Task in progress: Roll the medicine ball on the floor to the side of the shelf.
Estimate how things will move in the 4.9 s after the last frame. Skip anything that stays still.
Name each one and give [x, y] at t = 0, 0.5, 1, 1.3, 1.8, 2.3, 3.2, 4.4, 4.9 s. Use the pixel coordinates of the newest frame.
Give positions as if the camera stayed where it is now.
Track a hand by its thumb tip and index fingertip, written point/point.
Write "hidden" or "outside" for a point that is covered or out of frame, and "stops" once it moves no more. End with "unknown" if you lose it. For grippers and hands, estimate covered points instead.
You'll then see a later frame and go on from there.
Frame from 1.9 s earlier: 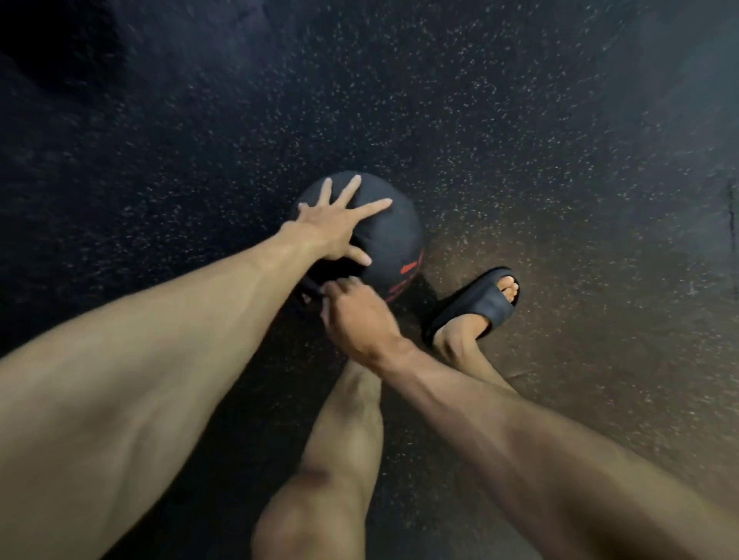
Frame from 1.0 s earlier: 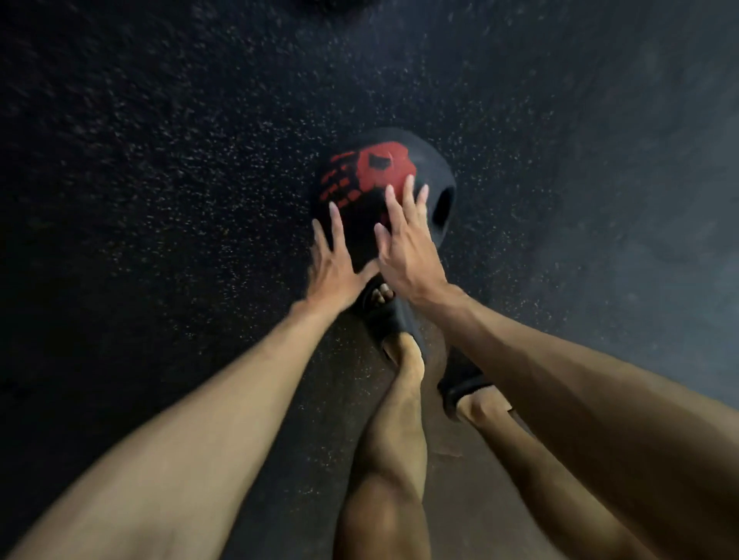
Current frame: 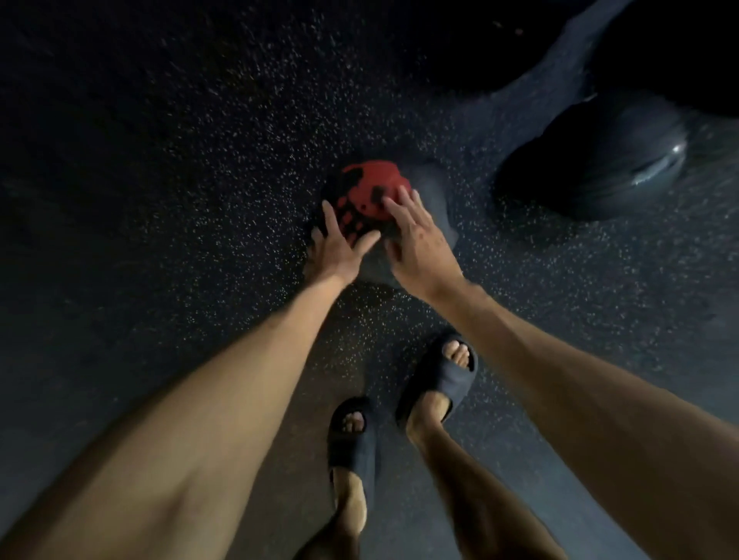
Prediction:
black 6KG medicine ball with red handprint: [389, 219] [356, 142] [328, 76] [315, 44] outside outside outside outside outside
left hand: [375, 232]/[324, 204] [335, 177]/[304, 136] [294, 80]/[257, 18] outside/[213, 3] outside outside outside outside outside
right hand: [394, 240]/[392, 197] [363, 180]/[365, 126] [284, 5]/outside [283, 40]/outside outside outside outside outside outside

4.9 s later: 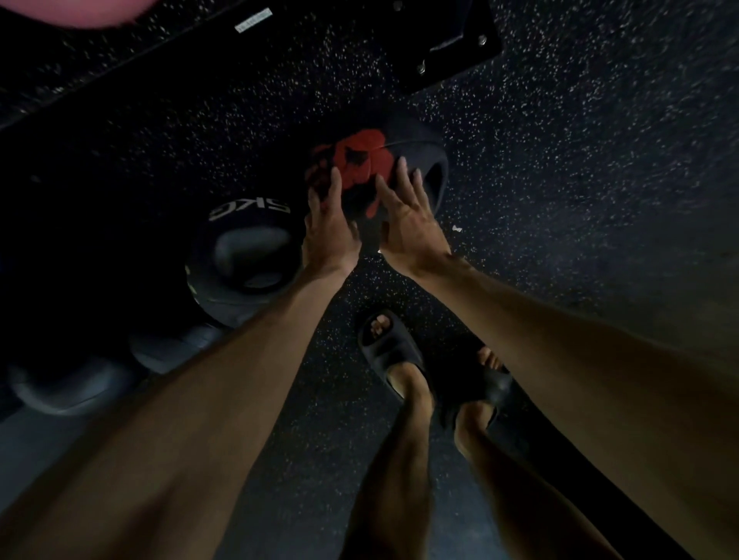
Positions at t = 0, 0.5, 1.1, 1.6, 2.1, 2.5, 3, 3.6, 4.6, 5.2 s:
black 6KG medicine ball with red handprint: [379, 179] [399, 186] stops
left hand: [352, 221]/[332, 170] [362, 227]/[361, 191] [536, 478]/[528, 429] outside outside outside outside outside outside outside
right hand: [385, 226]/[384, 173] [412, 242]/[411, 210] outside/[654, 516] outside outside outside outside outside outside outside

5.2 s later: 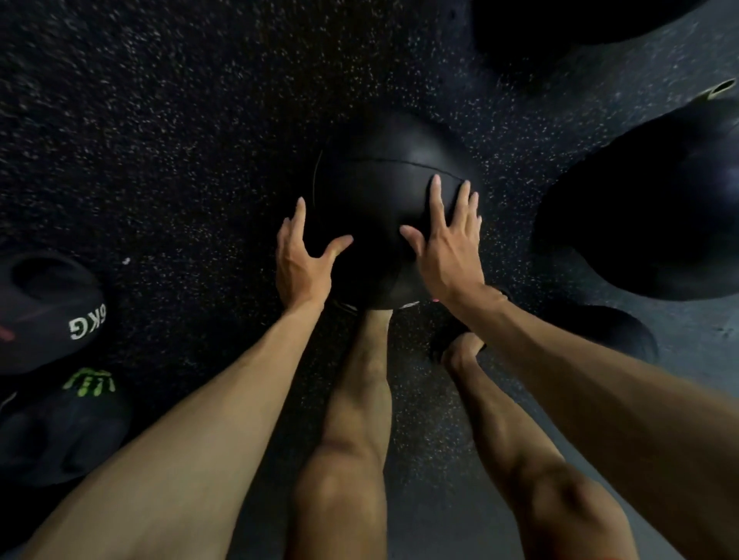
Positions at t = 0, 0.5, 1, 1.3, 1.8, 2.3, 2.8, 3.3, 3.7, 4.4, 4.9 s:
large black wall ball with red tabs: [398, 208] [324, 175] [245, 160] [204, 137] [135, 139] [50, 150] outside outside stops
left hand: [343, 232]/[294, 201] [281, 210]/[208, 185] [131, 200]/[124, 211] [199, 184]/[107, 186] [26, 176]/[22, 207] outside outside outside outside unknown
right hand: [400, 222]/[434, 176] [231, 158]/[237, 117] [212, 185]/[158, 116] [121, 126]/[70, 59] [76, 143]/outside outside outside outside outside unknown

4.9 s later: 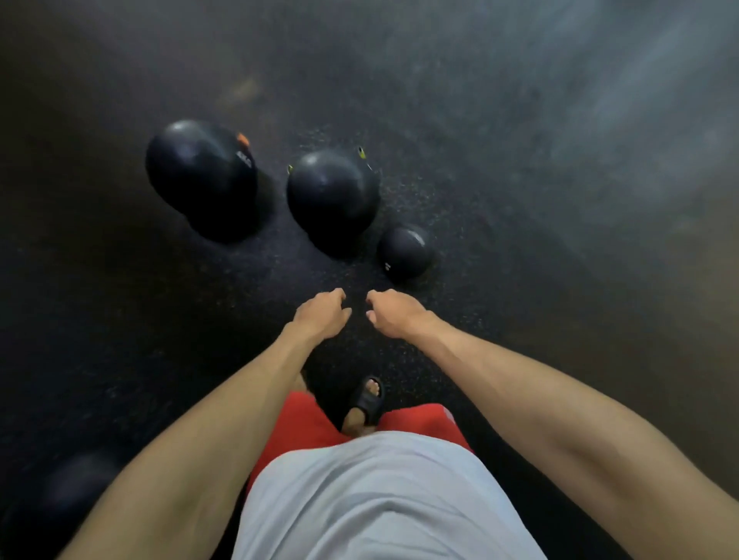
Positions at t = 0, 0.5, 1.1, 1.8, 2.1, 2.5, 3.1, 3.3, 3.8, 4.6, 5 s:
small black 6KG slam ball: [405, 251] [405, 251] [405, 251] [401, 252] [382, 261] [360, 269] [322, 283] [307, 288] [271, 294] [225, 319] [197, 337]
left hand: [350, 309]/[341, 298] [407, 273]/[397, 272] [417, 242]/[410, 247] [407, 251]/[381, 258] [382, 270]/[366, 280] [368, 267]/[342, 281] [335, 288]/[315, 302] [326, 283]/[300, 307] [253, 308]/[253, 320] [215, 327]/[218, 348] [220, 325]/[200, 357]
right hand: [369, 311]/[372, 301] [434, 277]/[435, 272] [435, 233]/[434, 234] [428, 246]/[399, 225] [379, 264]/[364, 245] [357, 262]/[346, 250] [319, 290]/[300, 270] [289, 295]/[279, 277] [276, 292]/[250, 282] [234, 316]/[208, 307] [180, 350]/[169, 335]

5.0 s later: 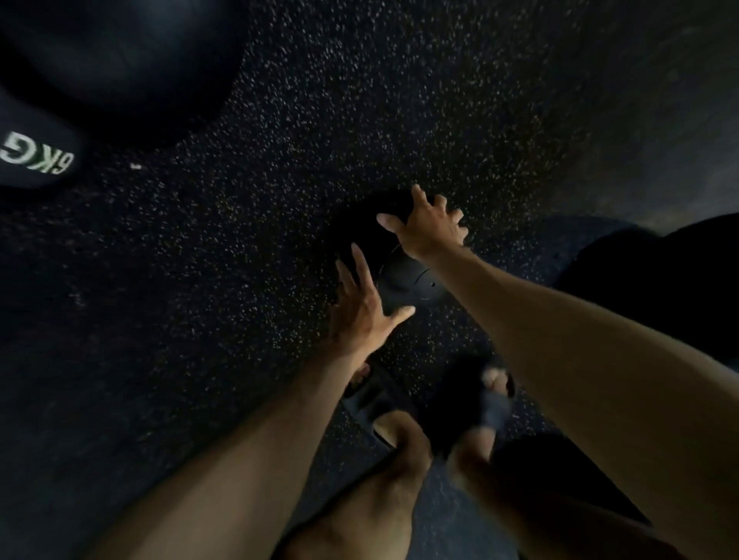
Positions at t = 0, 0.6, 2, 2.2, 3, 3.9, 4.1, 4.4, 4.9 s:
small black 6KG slam ball: [398, 246] [378, 176] outside outside outside outside stops
left hand: [412, 306]/[354, 249] [350, 122]/[321, 140] outside outside outside outside outside outside [605, 456]/[595, 419]
right hand: [379, 213]/[417, 187] [378, 192]/[401, 133] outside outside outside outside outside [698, 47]/[669, 75] [665, 550]/[647, 526]

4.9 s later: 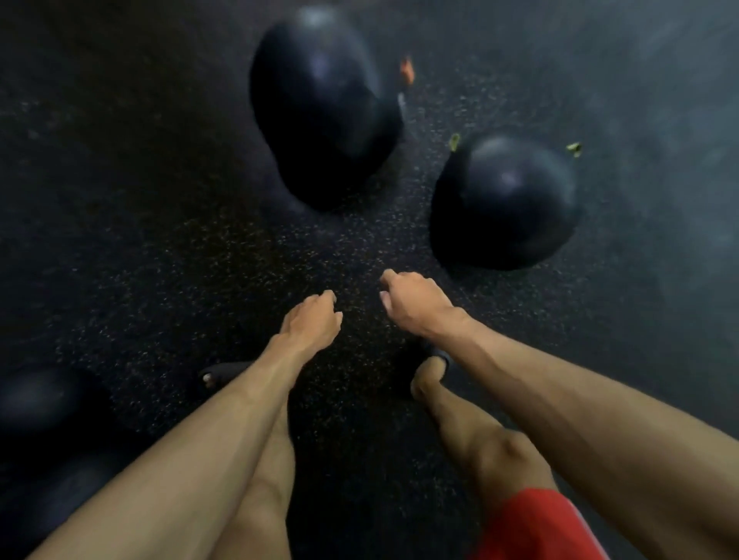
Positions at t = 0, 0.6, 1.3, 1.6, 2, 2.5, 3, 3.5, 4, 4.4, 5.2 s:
black 6KG wall ball with yellow tabs: [508, 199] [508, 199] [509, 159] [501, 142] [466, 151] [442, 187] [405, 228] [368, 244] [319, 262] [292, 267] [199, 270]
left hand: [350, 309]/[341, 296] [514, 246]/[512, 220] [515, 174]/[524, 127] [510, 106]/[481, 95] [510, 106]/[464, 85] [454, 171]/[416, 141] [419, 259]/[378, 274] [381, 281]/[345, 307] [337, 278]/[306, 318] [279, 280]/[251, 321] [138, 292]/[114, 323]
right hand: [391, 293]/[394, 283] [542, 266]/[552, 239] [529, 180]/[560, 143] [521, 145]/[526, 103] [500, 171]/[476, 164] [515, 171]/[483, 127] [414, 258]/[377, 225] [385, 259]/[346, 241] [297, 283]/[258, 266] [282, 275]/[246, 264] [103, 272]/[90, 246]

